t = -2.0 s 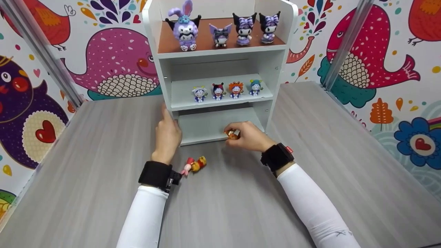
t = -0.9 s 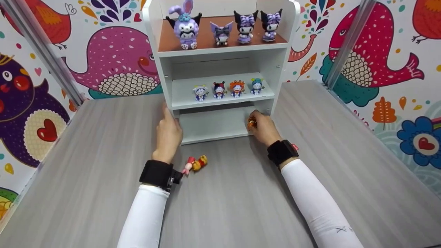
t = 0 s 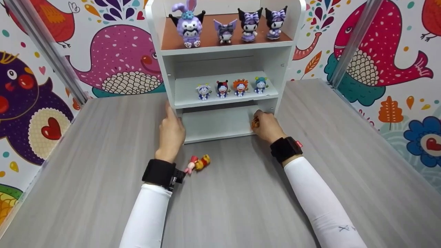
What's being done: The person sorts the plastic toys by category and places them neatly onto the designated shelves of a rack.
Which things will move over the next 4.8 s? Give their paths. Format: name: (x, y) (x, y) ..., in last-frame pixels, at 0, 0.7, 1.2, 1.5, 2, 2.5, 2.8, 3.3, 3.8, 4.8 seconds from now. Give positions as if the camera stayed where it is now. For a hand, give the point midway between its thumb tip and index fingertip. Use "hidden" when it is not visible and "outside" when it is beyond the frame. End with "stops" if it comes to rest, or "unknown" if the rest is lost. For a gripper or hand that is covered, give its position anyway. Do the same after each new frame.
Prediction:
yellow Winnie the Pooh figurine: (203, 163) (203, 163) (203, 163) (203, 163) (200, 164) (203, 168) (207, 169) (208, 170) (207, 166) (236, 121)
right hand: (254, 126) (254, 126) (255, 119) (245, 127) (204, 167) (205, 171) (207, 173) (209, 174) (205, 168) (232, 124)

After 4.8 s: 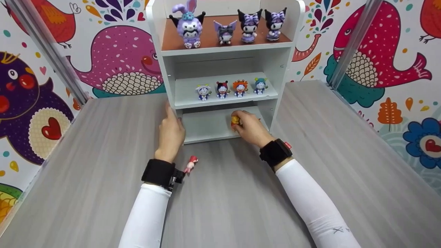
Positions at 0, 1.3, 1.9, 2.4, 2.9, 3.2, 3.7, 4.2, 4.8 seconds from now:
right hand: (231, 125) (235, 130) (236, 127) (234, 128) (197, 161) (193, 167) (193, 171) (199, 174) (200, 165)

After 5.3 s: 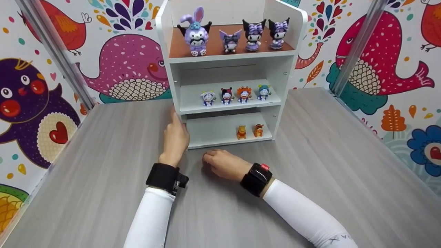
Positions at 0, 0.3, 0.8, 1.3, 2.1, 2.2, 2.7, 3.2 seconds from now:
right hand: (208, 167) (210, 161) (225, 136) (222, 132) stops

